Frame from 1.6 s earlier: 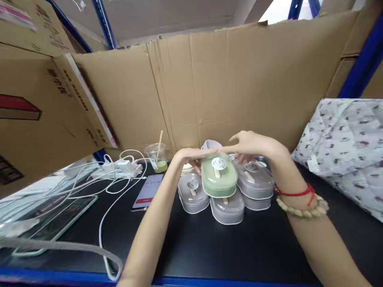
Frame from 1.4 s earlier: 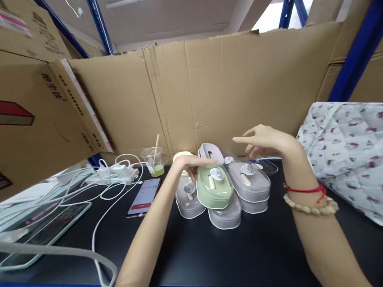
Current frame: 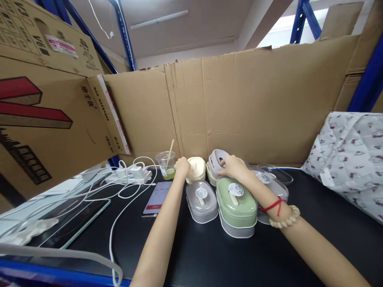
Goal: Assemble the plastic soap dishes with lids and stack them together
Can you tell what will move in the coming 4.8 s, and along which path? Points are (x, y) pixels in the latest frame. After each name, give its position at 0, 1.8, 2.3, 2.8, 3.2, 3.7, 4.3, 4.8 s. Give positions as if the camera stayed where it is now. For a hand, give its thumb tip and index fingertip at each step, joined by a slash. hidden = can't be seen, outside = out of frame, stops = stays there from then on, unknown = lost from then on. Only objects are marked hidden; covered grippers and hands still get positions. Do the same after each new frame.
gray soap dish body: (218, 161) (210, 141) (226, 143) (229, 146) (217, 142) (218, 141) (236, 148) (236, 146)
cream soap dish base: (196, 167) (199, 139) (225, 143) (228, 145) (215, 141) (215, 140) (232, 147) hidden
clear plastic lid: (278, 175) (278, 175) (278, 175) (278, 175) (278, 175) (279, 174) (266, 119) (240, 140)
left hand: (188, 166)/(186, 162) (204, 132)/(205, 136) (218, 135)/(219, 134) (226, 134)/(224, 134) (211, 136)/(210, 138) (209, 138)/(211, 136) (220, 136)/(227, 140) (219, 129)/(227, 134)
right hand: (219, 173)/(220, 169) (210, 149)/(205, 144) (232, 124)/(226, 130) (233, 120)/(229, 125) (249, 141)/(250, 144) (282, 179)/(283, 180) (277, 116)/(271, 110) (231, 146)/(227, 136)

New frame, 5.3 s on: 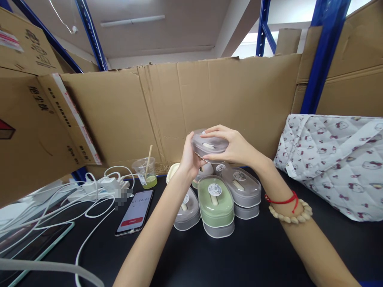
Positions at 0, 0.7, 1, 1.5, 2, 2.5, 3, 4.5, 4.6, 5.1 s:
green soap dish with lid: (215, 201) (215, 201) (215, 201) (215, 201) (215, 201) (215, 201) (222, 203) (253, 162) (251, 161) (245, 162)
gray soap dish with lid: (218, 231) (218, 231) (218, 231) (218, 231) (218, 231) (218, 231) (227, 232) hidden hidden hidden
gray soap dish with lid: (187, 210) (187, 210) (187, 210) (187, 210) (187, 210) (187, 210) (195, 240) hidden (270, 203) (274, 200)
gray soap dish with lid: (242, 186) (242, 186) (242, 186) (242, 186) (242, 186) (242, 186) (248, 179) (274, 164) (272, 163) hidden
gray soap dish with lid: (247, 213) (247, 213) (247, 213) (247, 213) (247, 213) (247, 213) (253, 211) (284, 178) (284, 176) hidden
gray soap dish body: (210, 146) (205, 143) (202, 151) (177, 181) (182, 197) (182, 198) (187, 205) hidden (259, 184) (265, 183)
cream soap dish base: hidden (205, 143) (193, 158) (178, 179) (181, 194) (182, 194) (186, 200) hidden hidden hidden
clear plastic lid: (210, 141) (206, 135) (201, 145) (177, 173) (181, 187) (182, 186) (186, 193) hidden (258, 176) (262, 174)
left hand: (194, 133)/(206, 138) (192, 125)/(199, 132) (193, 126)/(196, 134) (178, 159)/(174, 173) (186, 180)/(173, 188) (190, 170)/(173, 176) (193, 186)/(179, 178) unknown
right hand: (204, 159)/(200, 139) (209, 131)/(205, 136) (200, 147)/(203, 139) (202, 151)/(205, 143) (214, 143)/(213, 140) (211, 154)/(214, 148) (212, 205)/(214, 174) (255, 164)/(258, 157) (256, 163)/(255, 157) (253, 164)/(247, 156)

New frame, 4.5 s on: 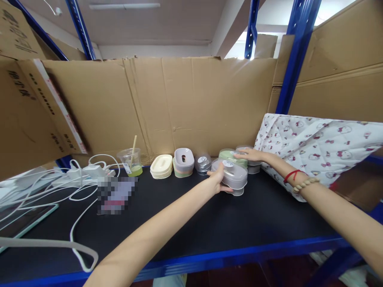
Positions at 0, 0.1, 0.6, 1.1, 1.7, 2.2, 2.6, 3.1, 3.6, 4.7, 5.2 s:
green soap dish with lid: (230, 155) (229, 155) (224, 155) stops
gray soap dish with lid: hidden (238, 189) (244, 187) (240, 184) (236, 181) stops
gray soap dish body: hidden (233, 174) (238, 173) (239, 171) stops
clear plastic lid: hidden (231, 167) (236, 166) (237, 164) stops
gray soap dish body: (184, 158) (184, 158) (184, 158) (184, 158) (184, 158) (183, 158) (183, 160) (182, 157) (158, 162) (155, 171) (168, 177)
cream soap dish base: (162, 164) (162, 164) (162, 164) (162, 164) (162, 164) (160, 163) (157, 166) (156, 164) hidden (153, 170) (165, 176)
right hand: (229, 156)/(235, 151) (229, 155)/(233, 151) (228, 156)/(225, 150) (226, 153)/(222, 150) (214, 173)/(211, 169) (180, 172)/(178, 159) (176, 167)/(181, 158) (176, 166)/(178, 161) (157, 175)/(160, 169) (187, 164)/(189, 155) (193, 168)/(198, 158)

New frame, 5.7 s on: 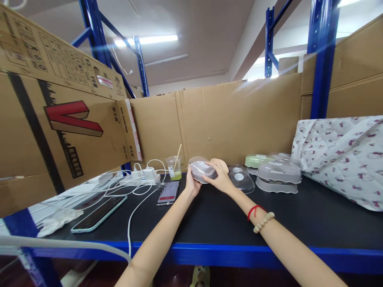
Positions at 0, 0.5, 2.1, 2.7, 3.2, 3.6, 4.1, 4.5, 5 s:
gray soap dish body: (202, 171) (204, 174) (211, 176) (212, 173) (209, 171) (251, 145) (271, 154) (275, 154) (317, 147)
clear plastic lid: (202, 167) (204, 169) (212, 169) (212, 167) (210, 164) (248, 141) (269, 151) (271, 149) (313, 143)
left hand: (190, 166)/(199, 163) (194, 166)/(200, 165) (202, 165)/(207, 169) (202, 165)/(205, 167) (201, 163)/(202, 162) (192, 167)/(197, 166) (195, 169)/(199, 168) (196, 170)/(199, 167) (191, 168)/(195, 167)

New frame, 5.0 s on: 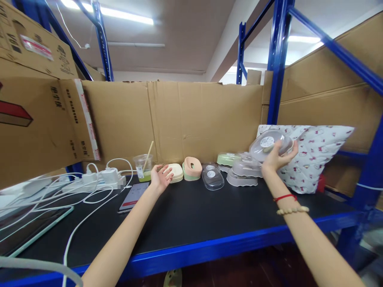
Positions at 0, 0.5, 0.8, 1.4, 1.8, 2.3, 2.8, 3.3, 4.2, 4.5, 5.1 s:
gray soap dish body: (247, 167) (254, 180) (257, 184) (269, 231) (248, 188) (231, 161) (233, 163) stops
cream soap dish base: hidden hidden hidden (267, 210) (249, 185) hidden hidden hidden hidden hidden hidden
clear plastic lid: (247, 159) (256, 179) (259, 186) (270, 239) (248, 193) (232, 156) (233, 158) stops
gray soap dish body: (271, 147) (275, 165) (277, 175) (274, 173) stops
clear plastic lid: (268, 143) (269, 156) (269, 163) (270, 174) stops
left hand: (163, 168)/(167, 166) (165, 169)/(168, 166) (165, 168)/(168, 165) (271, 227)/(259, 198) (224, 174)/(245, 187) (226, 155)/(224, 163) (226, 158)/(222, 163) (223, 161)/(220, 168) (221, 162)/(218, 162) (221, 163)/(218, 162) (220, 172)/(210, 168)

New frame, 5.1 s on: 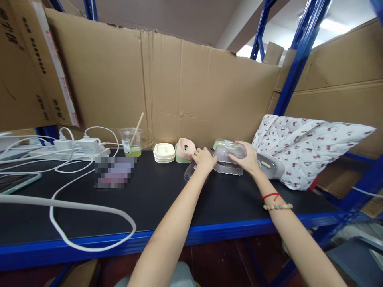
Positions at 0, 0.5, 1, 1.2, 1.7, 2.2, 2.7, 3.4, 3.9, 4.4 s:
gray soap dish with lid: (229, 169) (232, 170) (235, 170) (233, 169) (244, 172) stops
gray soap dish body: (230, 153) (229, 156) (238, 158) (236, 156) (245, 158) stops
clear plastic lid: (230, 147) (229, 151) (238, 152) (237, 150) (246, 152) stops
clear plastic lid: (190, 172) (195, 172) (211, 170) (212, 152) (200, 170) (212, 174) stops
pink soap dish body: (186, 148) (186, 148) (186, 148) (186, 148) (186, 148) (188, 149) (193, 147) (171, 144) (169, 142) (175, 146)
cream soap dish base: (164, 150) (164, 150) (164, 150) (164, 150) (164, 150) (165, 150) (165, 151) (169, 157) (171, 144) (175, 146)
left hand: (216, 158)/(206, 152) (218, 181)/(218, 164) (220, 175)/(206, 160) (221, 150)/(199, 146) (207, 171)/(200, 162) (161, 153)/(162, 153) (158, 157)/(155, 154) (168, 134)/(174, 139) (167, 138)/(170, 142) (169, 136)/(171, 141)
right hand: (227, 155)/(232, 145) (221, 159)/(225, 150) (236, 151)/(237, 148) (234, 149)/(233, 146) (209, 151)/(204, 150) (180, 162)/(183, 155) (190, 151)/(192, 147) (174, 156)/(168, 147) (170, 158)/(163, 154) (178, 144)/(185, 141)

